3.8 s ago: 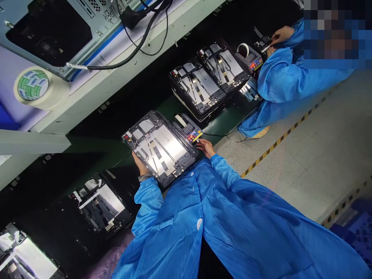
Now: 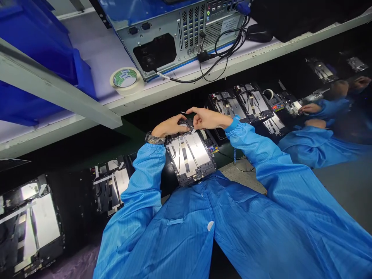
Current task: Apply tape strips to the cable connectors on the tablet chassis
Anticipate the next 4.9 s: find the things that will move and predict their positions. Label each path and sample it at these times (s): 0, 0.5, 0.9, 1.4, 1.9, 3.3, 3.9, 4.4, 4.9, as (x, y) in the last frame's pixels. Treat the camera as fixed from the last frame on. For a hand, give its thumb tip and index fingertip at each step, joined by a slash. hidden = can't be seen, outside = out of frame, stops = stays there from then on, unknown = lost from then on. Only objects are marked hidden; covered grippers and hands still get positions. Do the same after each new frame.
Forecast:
small white tape strip: (183, 113) (183, 111) (177, 107) (197, 102) (158, 125) (167, 141) stops
small white tape strip: (192, 130) (191, 129) (191, 130) (191, 128) (171, 140) hidden hidden hidden hidden
left hand: (190, 130)/(188, 121) (189, 130)/(188, 121) (189, 130)/(188, 122) (194, 132)/(188, 120) (157, 132)/(152, 124) (167, 141)/(160, 130) (167, 141)/(164, 134) (167, 140)/(164, 134) (166, 140)/(168, 137)
right hand: (195, 130)/(187, 115) (191, 129)/(183, 113) (189, 131)/(180, 112) (193, 125)/(198, 105) (172, 141)/(163, 127) (178, 141)/(169, 139) (178, 139)/(168, 139) (179, 140)/(168, 138) (180, 137)/(169, 138)

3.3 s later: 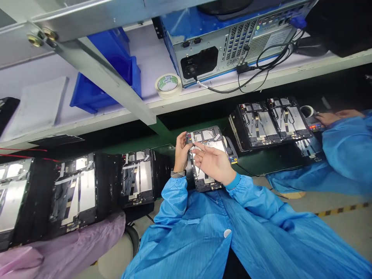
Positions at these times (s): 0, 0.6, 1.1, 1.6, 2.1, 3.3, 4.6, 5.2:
open tablet chassis: (209, 159) (209, 159) (209, 159) (209, 159) (209, 159) (190, 159) hidden (195, 172)
left hand: (192, 144)/(187, 133) (192, 144)/(190, 137) (192, 143)/(190, 137) (191, 143)/(193, 140) (191, 144)/(193, 140) (174, 172)/(166, 160) unknown
right hand: (205, 147)/(196, 143) (204, 144)/(195, 143) (204, 145)/(195, 143) (206, 143)/(196, 142) (203, 147)/(193, 143) (214, 179)/(213, 157) (232, 167)/(233, 169) (231, 166)/(236, 169)

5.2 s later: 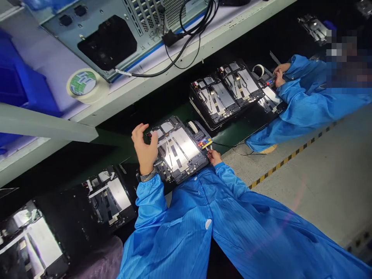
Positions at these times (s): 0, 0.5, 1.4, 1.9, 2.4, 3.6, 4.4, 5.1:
small white tape strip: (211, 147) (210, 117) (158, 101) (163, 96) (160, 111) (169, 100) (141, 133) (132, 136)
small white tape strip: (208, 150) (205, 124) (171, 109) (175, 114) (175, 126) (176, 126) (157, 143) (155, 143)
left hand: (156, 134)/(150, 126) (177, 126)/(171, 116) (175, 126)/(170, 121) (174, 127)/(171, 122) (173, 127)/(171, 124) (173, 127)/(171, 124) (140, 133)/(136, 128) (154, 142)/(148, 137)
right hand: (207, 148)/(212, 149) (203, 132)/(210, 119) (177, 124)/(160, 102) (176, 114)/(166, 101) (175, 125)/(163, 114) (175, 121)/(173, 102) (160, 144)/(144, 133) (154, 137)/(137, 136)

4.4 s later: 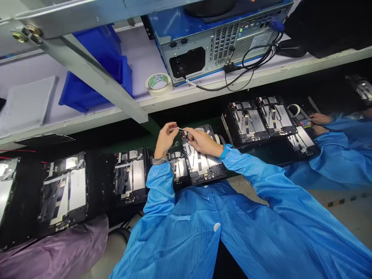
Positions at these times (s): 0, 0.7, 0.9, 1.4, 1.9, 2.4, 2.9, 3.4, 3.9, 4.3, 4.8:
small white tape strip: (181, 129) (172, 129) (175, 128) (191, 133) (188, 140) (186, 140) (185, 140) (186, 139) (185, 139) (186, 139) (185, 142)
left hand: (179, 128)/(177, 124) (185, 140)/(181, 134) (185, 139)/(181, 134) (186, 140)/(182, 134) (186, 141)/(182, 134) (185, 140)/(180, 133) (185, 141)/(180, 132) (186, 141)/(179, 131) (185, 141)/(179, 132) (185, 141)/(185, 137) (184, 140)/(187, 138)
right hand: (192, 143)/(183, 130) (188, 136)/(175, 130) (188, 136)/(178, 129) (198, 145)/(191, 136) (196, 144)/(189, 140) (194, 140)/(189, 139) (194, 140)/(188, 140) (195, 140)/(189, 140) (196, 139)/(189, 139) (196, 138)/(189, 138) (197, 141)/(189, 142)

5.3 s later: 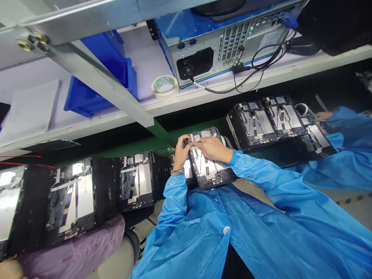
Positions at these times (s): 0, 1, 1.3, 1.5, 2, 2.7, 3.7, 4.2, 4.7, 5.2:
open tablet chassis: (210, 159) (195, 160) (186, 169) (181, 173) (180, 169) (188, 171) stops
small white tape strip: hidden hidden hidden hidden hidden (231, 165) (245, 161) (214, 112) stops
small white tape strip: hidden hidden hidden hidden hidden hidden (237, 165) (217, 121) (216, 125) (217, 132)
left hand: (191, 143)/(190, 138) (181, 172)/(176, 160) unknown
right hand: (200, 149)/(193, 147) (216, 177)/(213, 160) (218, 175)/(211, 165) (250, 163)/(245, 153) (241, 166)/(240, 165) (232, 163)/(233, 166) (239, 166)/(245, 164) (214, 133)/(216, 113) (216, 136)/(215, 116) (220, 130)/(217, 116)

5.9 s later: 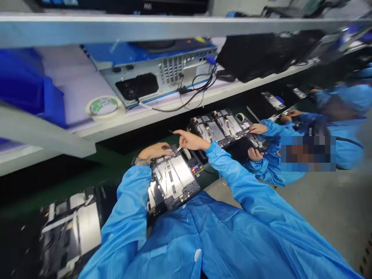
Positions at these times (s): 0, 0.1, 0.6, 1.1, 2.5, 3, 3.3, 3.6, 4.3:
small white tape strip: (171, 132) (171, 132) (163, 139) (162, 139) (160, 151) (142, 153) (141, 150) (140, 154) (153, 166)
small white tape strip: (178, 150) (179, 150) (175, 154) (174, 156) (166, 165) (156, 168) (155, 167) (157, 168) hidden
left hand: (175, 154)/(172, 150) (174, 155)/(172, 150) (174, 155)/(171, 150) (173, 155)/(172, 150) (150, 144)/(151, 141) (154, 169)/(148, 162) (154, 168)/(147, 162) stops
right hand: (181, 147)/(173, 135) (180, 148)/(172, 135) (176, 153)/(165, 140) (175, 155)/(164, 140) (168, 168)/(162, 153) (158, 163)/(145, 154) (155, 162)/(144, 151) (157, 162)/(144, 155) (163, 170)/(157, 165)

